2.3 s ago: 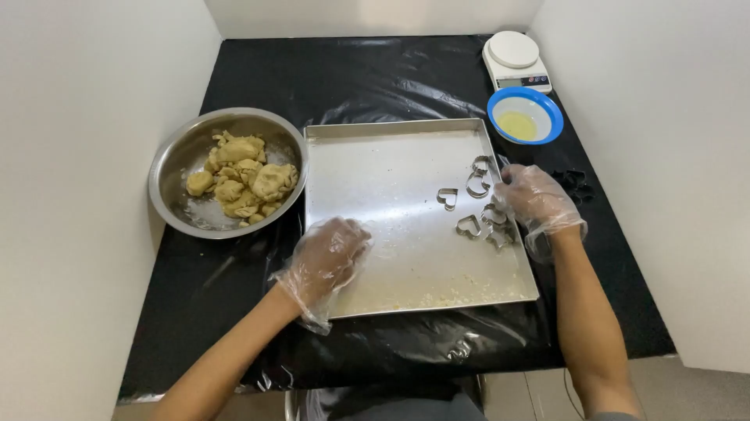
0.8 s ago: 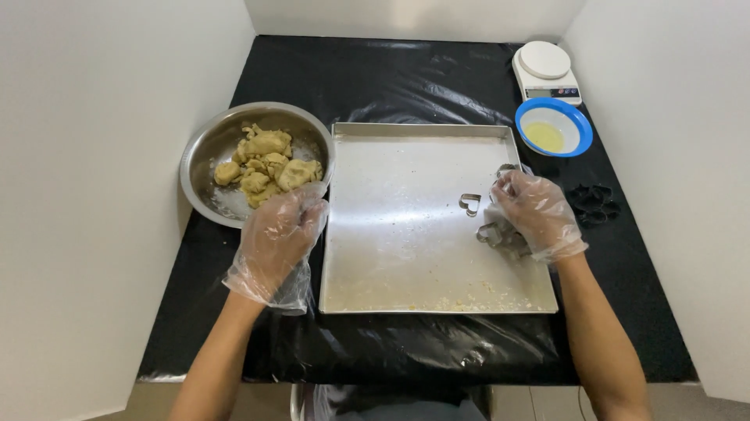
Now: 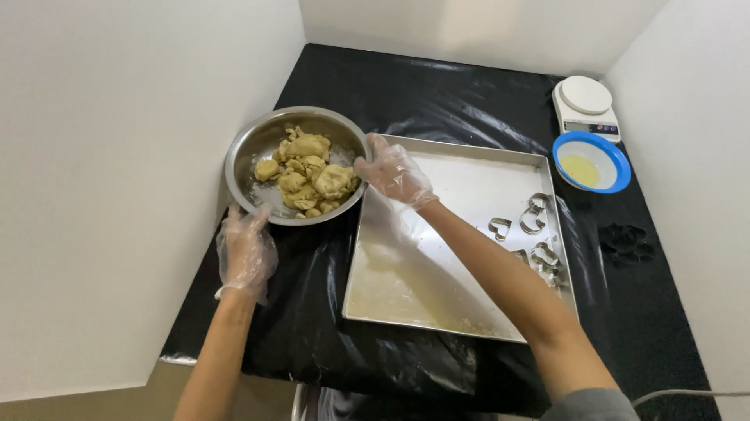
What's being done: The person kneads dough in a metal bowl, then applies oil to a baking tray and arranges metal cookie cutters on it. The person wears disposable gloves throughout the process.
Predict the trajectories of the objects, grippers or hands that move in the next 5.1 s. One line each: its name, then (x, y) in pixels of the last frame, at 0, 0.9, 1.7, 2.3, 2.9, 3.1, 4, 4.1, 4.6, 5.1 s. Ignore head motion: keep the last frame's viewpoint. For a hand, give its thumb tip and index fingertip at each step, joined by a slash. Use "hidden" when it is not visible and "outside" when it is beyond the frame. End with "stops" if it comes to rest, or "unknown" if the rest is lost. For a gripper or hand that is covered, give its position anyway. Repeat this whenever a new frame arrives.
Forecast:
stainless steel mixing bowl: (299, 166) (390, 156) (442, 211) stops
yellowish cookie dough: (307, 173) (392, 169) (442, 220) (431, 220) stops
left hand: (288, 194)/(246, 183) (362, 189)/(325, 142) (402, 224)/(375, 173) (393, 183)/(394, 155) stops
right hand: (369, 174)/(357, 154) (468, 163)/(468, 143) (512, 209)/(520, 210) (452, 250)/(450, 255) (441, 230)/(447, 231) (467, 242)/(462, 239) (448, 228)/(455, 239) (456, 213)/(464, 222) (448, 204)/(458, 207) (431, 202)/(432, 182)

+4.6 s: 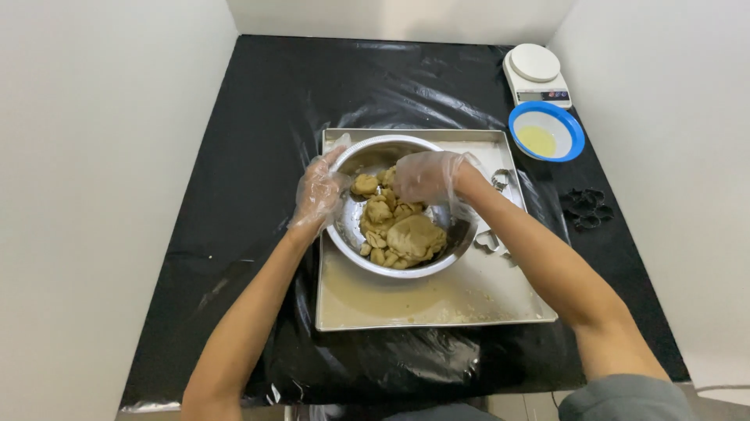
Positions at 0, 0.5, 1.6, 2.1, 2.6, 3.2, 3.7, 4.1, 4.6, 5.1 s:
right hand: (410, 195)/(422, 196) (392, 197)/(392, 175) (387, 201)/(391, 179) (419, 192)/(420, 174) (421, 206)/(417, 184) (431, 207)/(424, 189) (419, 196)/(433, 193) (421, 200)/(427, 197) (401, 233)/(373, 219) (416, 235)/(386, 231)

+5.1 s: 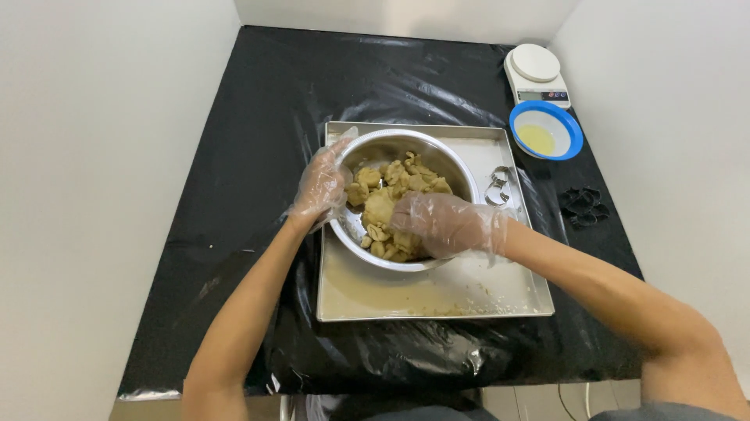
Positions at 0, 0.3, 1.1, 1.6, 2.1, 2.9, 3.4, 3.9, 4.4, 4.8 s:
left hand: (346, 175)/(351, 143) (343, 181)/(350, 150) (347, 179)/(350, 142) (341, 170)/(351, 141) (345, 175)/(352, 143) (341, 172)/(350, 140) (347, 166)/(353, 135) (350, 170)/(358, 139) (346, 167)/(355, 140) (340, 155)/(354, 135)
right hand: (417, 226)/(387, 222) (424, 232)/(396, 218) (428, 215)/(399, 205) (391, 223)/(391, 194) (395, 211)/(399, 194) (367, 219)/(384, 206) (371, 213)/(381, 208) (382, 217)/(403, 215) (396, 218)/(401, 210) (396, 217)/(404, 210)

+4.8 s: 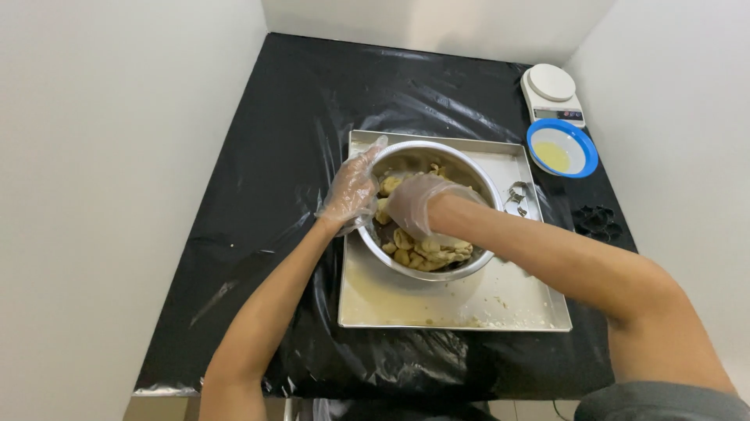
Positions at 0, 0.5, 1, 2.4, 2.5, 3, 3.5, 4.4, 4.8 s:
left hand: (366, 162)/(380, 144) (370, 177)/(379, 152) (370, 182)/(377, 153) (369, 180)/(377, 150) (368, 177)/(376, 149) (372, 184)/(378, 154) (371, 183)/(380, 153) (373, 179)/(379, 147) (377, 180)/(383, 145)
right hand: (417, 226)/(424, 220) (412, 208)/(424, 220) (422, 197)/(417, 176) (443, 200)/(446, 185) (456, 226)/(449, 206) (458, 250)/(466, 251) (420, 248)/(425, 242) (418, 257)/(430, 258) (420, 249)/(436, 254)

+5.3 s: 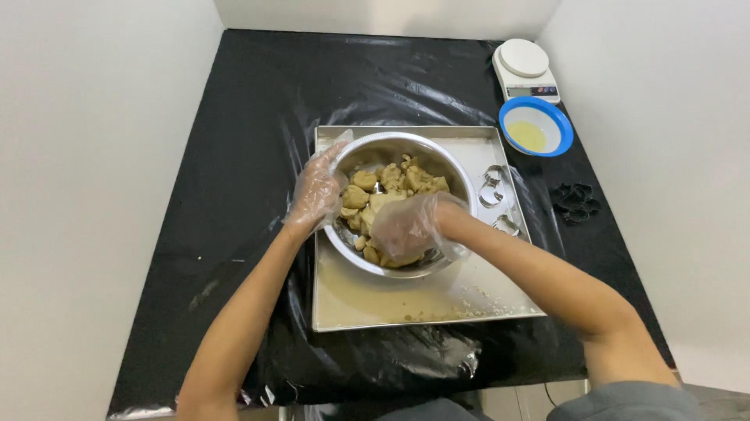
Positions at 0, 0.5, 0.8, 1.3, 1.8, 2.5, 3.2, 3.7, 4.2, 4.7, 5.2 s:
left hand: (345, 177)/(350, 142) (346, 178)/(349, 141) (345, 180)/(348, 140) (343, 153)/(351, 138) (342, 157)/(349, 141) (345, 156)/(351, 140) (346, 158)/(353, 139) (342, 159)/(346, 142) (350, 168)/(350, 141) stops
right hand: (398, 225)/(407, 230) (404, 228)/(405, 232) (408, 237)/(404, 240) (365, 223)/(354, 230) (351, 201)/(363, 178) (342, 207)/(363, 196) (367, 188)/(362, 183) (427, 217)/(414, 217) (413, 185)/(413, 174) (416, 225)/(393, 181) (413, 206)/(387, 180)

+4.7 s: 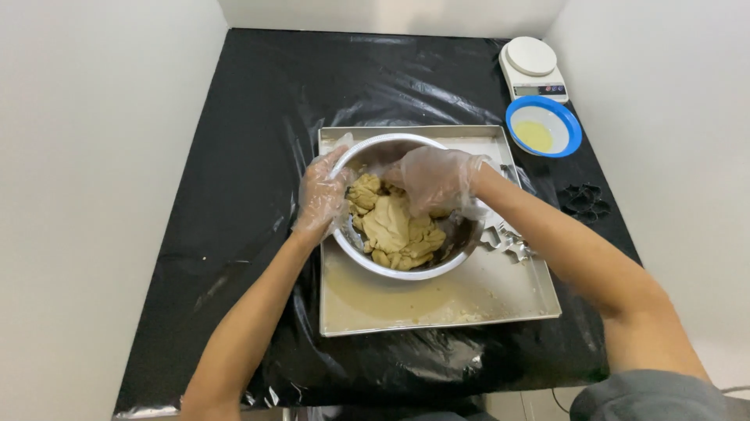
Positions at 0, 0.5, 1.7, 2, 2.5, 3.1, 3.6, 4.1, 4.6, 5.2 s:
right hand: (419, 227)/(396, 183) (416, 208)/(390, 182) (403, 209)/(386, 182) (413, 187)/(396, 165) (435, 207)/(395, 182) (415, 212)/(408, 198) (446, 213)/(441, 207) (438, 219)/(438, 214) (444, 220)/(454, 220) (427, 183)/(433, 173)

